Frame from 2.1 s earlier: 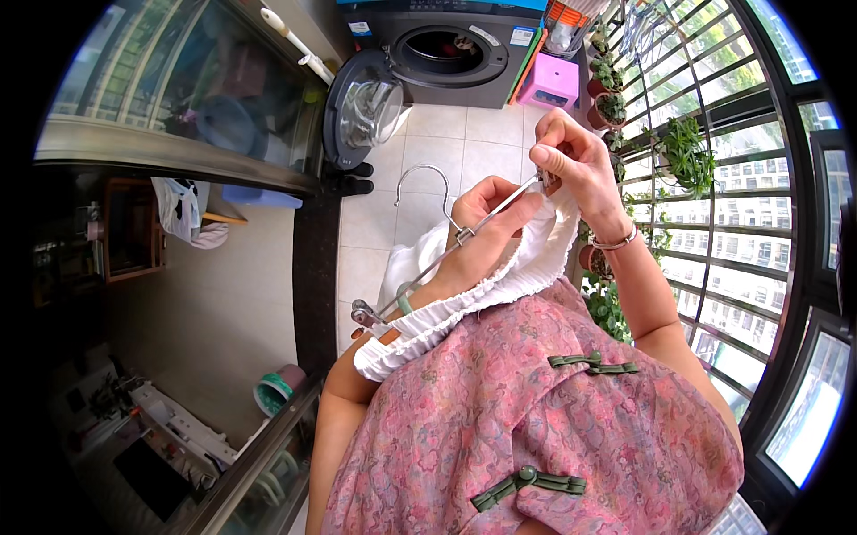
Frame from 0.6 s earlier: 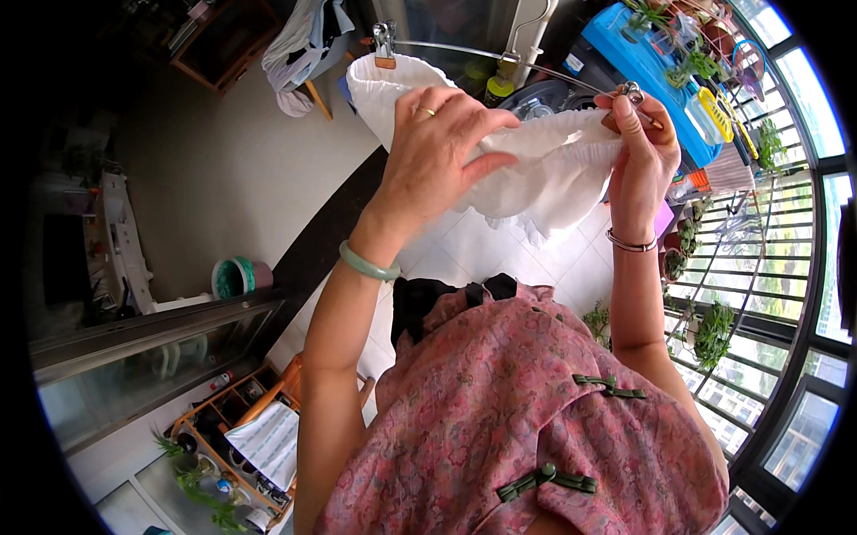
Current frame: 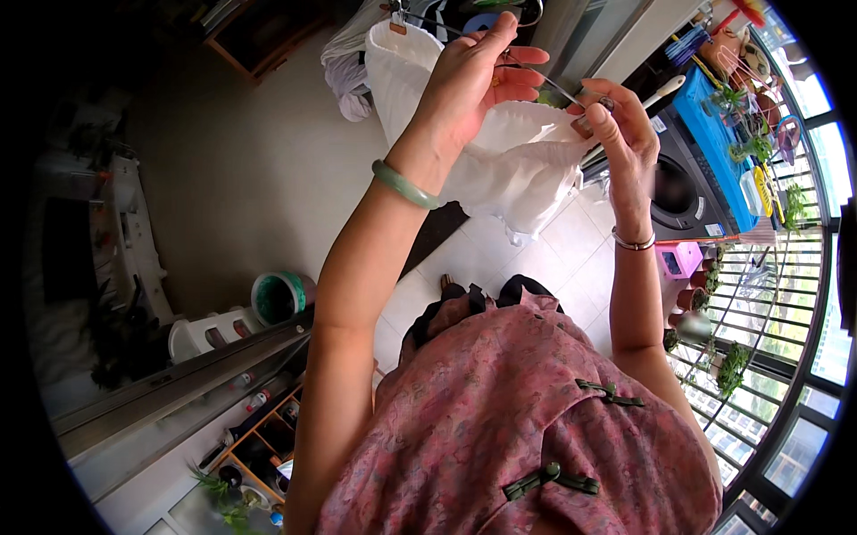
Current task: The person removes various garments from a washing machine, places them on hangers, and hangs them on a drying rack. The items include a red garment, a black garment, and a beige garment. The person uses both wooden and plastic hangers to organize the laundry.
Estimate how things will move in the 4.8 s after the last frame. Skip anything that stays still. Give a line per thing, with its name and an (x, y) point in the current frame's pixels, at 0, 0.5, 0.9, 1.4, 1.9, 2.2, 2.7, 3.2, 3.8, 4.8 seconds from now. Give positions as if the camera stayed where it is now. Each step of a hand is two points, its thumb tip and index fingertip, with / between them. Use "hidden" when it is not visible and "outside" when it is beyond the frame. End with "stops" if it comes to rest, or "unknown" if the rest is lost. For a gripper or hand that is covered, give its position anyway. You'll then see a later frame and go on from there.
white garment: (495, 158) (385, 121) (334, 93) (306, 34) outside outside outside outside stops
metal clip hanger: (503, 58) (325, 23) outside outside outside outside outside outside hidden hidden
left hand: (512, 18)/(523, 41) outside/(348, 10) outside outside outside outside outside (437, 7)/outside (523, 190)/(530, 183) (707, 269)/(712, 267)
right hand: (586, 102)/(587, 87) (391, 34)/(408, 47) (313, 19)/(316, 9) outside outside outside outside (484, 0)/(471, 5) (592, 206)/(579, 194) (721, 263)/(713, 255)

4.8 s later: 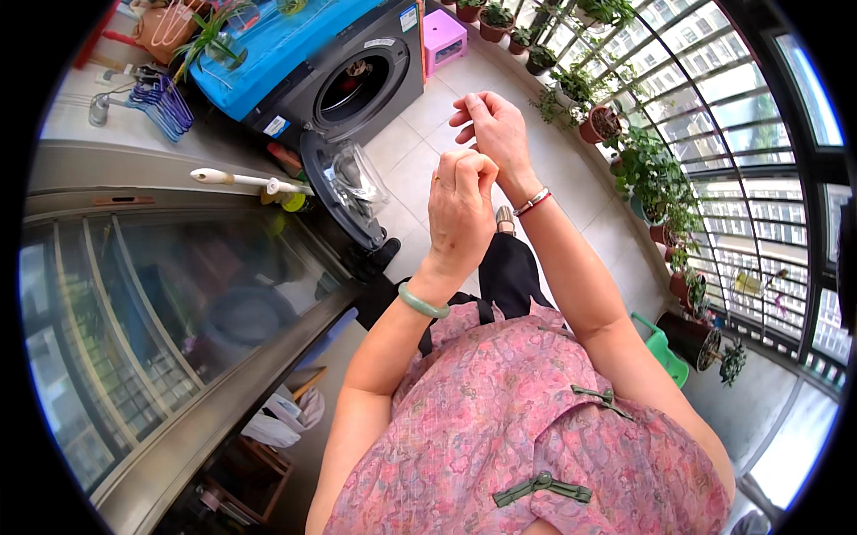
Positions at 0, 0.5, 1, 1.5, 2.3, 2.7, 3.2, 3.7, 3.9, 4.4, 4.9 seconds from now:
red shorts: hidden hidden hidden hidden hidden hidden (378, 85) (372, 105) (380, 99) (372, 103) (388, 100)
left hand: (490, 169)/(487, 165) (473, 103)/(464, 101) (415, 107)/(410, 107) (398, 107)/(393, 106) (364, 105)/(362, 105) (357, 105)/(364, 105) (364, 90)/(359, 92) (376, 103)/(366, 106) (383, 101)/(369, 103) (389, 107)/(380, 109) (376, 120)/(379, 115)
right hand: (471, 96)/(457, 109) (435, 67)/(432, 82) (393, 96)/(398, 105) (377, 103)/(382, 111) (349, 95)/(347, 91) (358, 80)/(356, 81) (366, 77)/(366, 77) (361, 89)/(362, 85) (371, 85)/(369, 78) (347, 73)/(343, 76) (402, 72)/(393, 80)

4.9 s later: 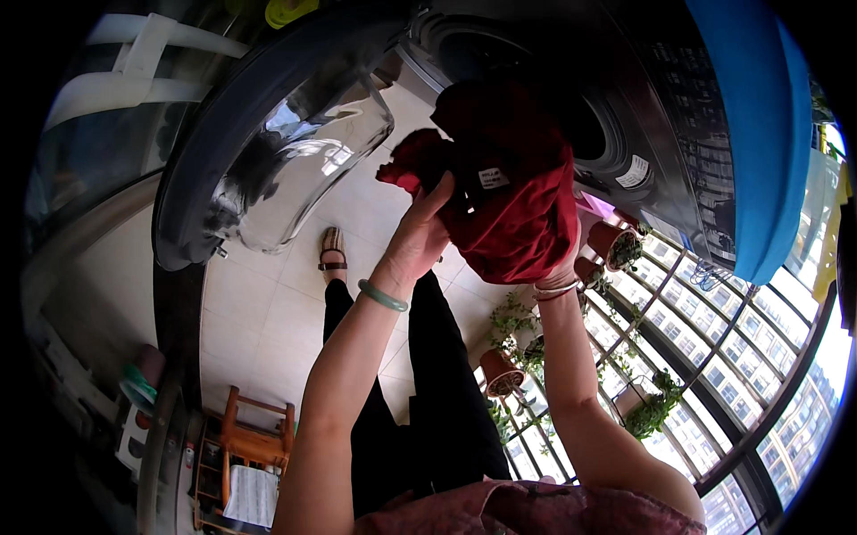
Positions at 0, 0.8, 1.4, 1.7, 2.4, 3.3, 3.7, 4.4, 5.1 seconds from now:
red shorts: (502, 187) (500, 444) outside outside hidden outside outside outside outside
left hand: (453, 184)/(467, 169) (412, 499)/(398, 416) unknown
right hand: (562, 203)/(546, 190) (533, 442)/(550, 374) outside outside unknown

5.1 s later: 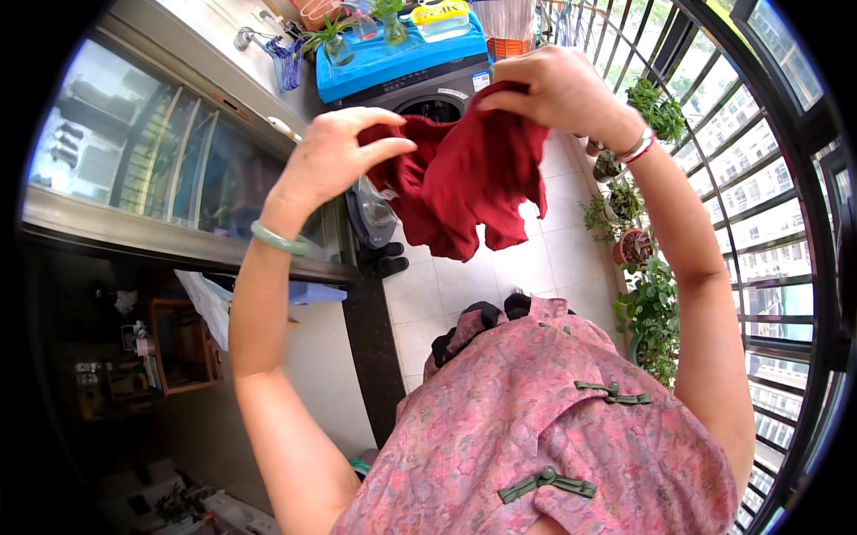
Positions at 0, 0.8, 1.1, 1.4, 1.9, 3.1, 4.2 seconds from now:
red shorts: (462, 177) (474, 174) (482, 160) (498, 157) (501, 91) (539, 28) (548, 23)
left hand: (407, 147)/(397, 122) (374, 174)/(368, 167) (397, 153)/(392, 142) (418, 155)/(418, 133) (441, 71)/(433, 68) (531, 25)/(532, 28) (539, 14)/(547, 20)
right hand: (487, 103)/(501, 88) (561, 148)/(576, 145) (570, 132)/(582, 128) (573, 121)/(579, 117) (561, 69)/(564, 61) (553, 22)/(556, 23) (563, 41)/(564, 37)

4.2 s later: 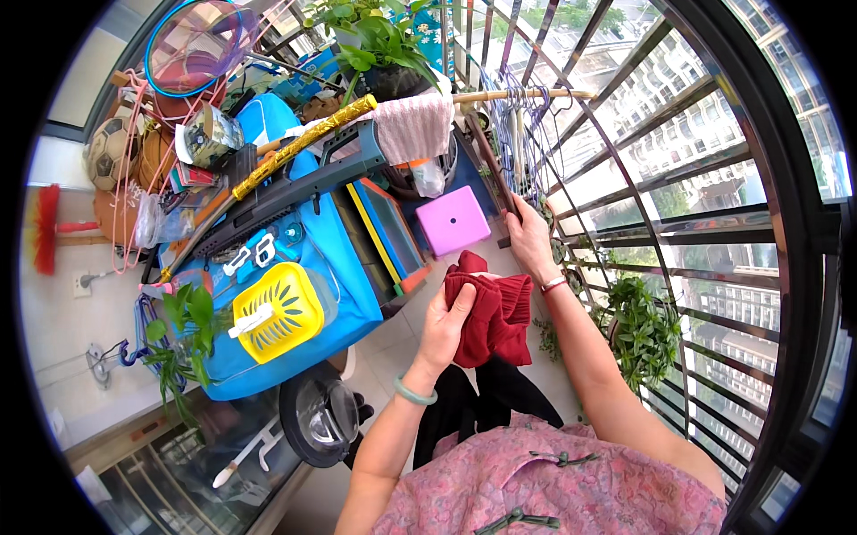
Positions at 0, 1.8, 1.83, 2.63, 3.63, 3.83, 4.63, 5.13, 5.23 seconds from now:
red shorts: (490, 313) outside outside outside outside outside outside outside outside
wooden clip hanger: (489, 160) outside outside outside outside outside outside outside outside
left hand: (468, 286)/(486, 272) outside outside outside outside outside outside outside outside
right hand: (510, 211)/(510, 191) outside outside outside outside outside outside outside outside

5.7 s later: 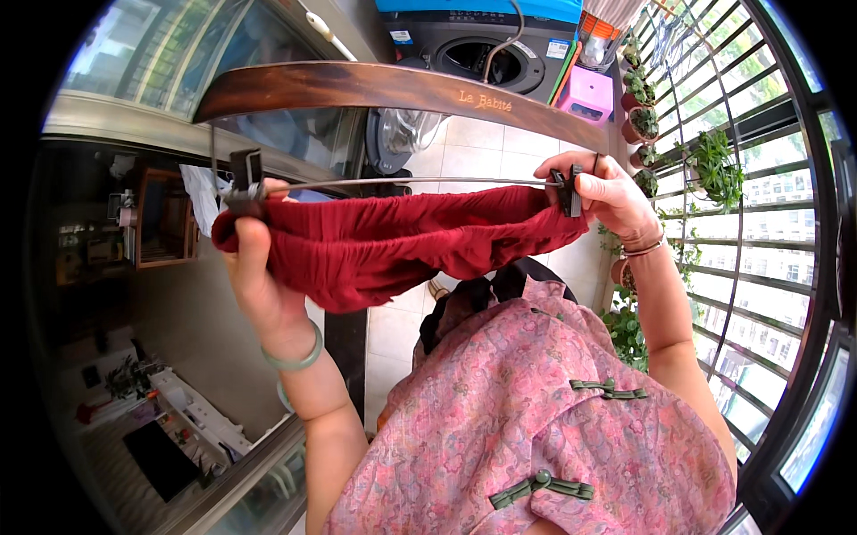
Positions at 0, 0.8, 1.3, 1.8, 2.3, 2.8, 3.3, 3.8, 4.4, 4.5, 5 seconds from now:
red shorts: (402, 243) (405, 268) (398, 272) (393, 281) (371, 297) (319, 318) (245, 310) (222, 302) (199, 286) (194, 286) (194, 247)
wooden clip hanger: (428, 91) (412, 140) (406, 150) (395, 153) (367, 172) (301, 222) (173, 236) (146, 243) (144, 232) (139, 226) (133, 212)
left hand: (230, 226)/(260, 179) (406, 185)/(481, 184) (402, 199)/(474, 192) unknown
right hand: (578, 181)/(543, 175) (525, 156)/(508, 145) (524, 165)/(502, 153) (519, 170)/(496, 158) (492, 208)/(470, 179) (399, 176)/(382, 202) (200, 242)/(201, 220) (154, 235)/(161, 223) (157, 216)/(163, 208) (153, 205)/(158, 199) (141, 190)/(147, 186)

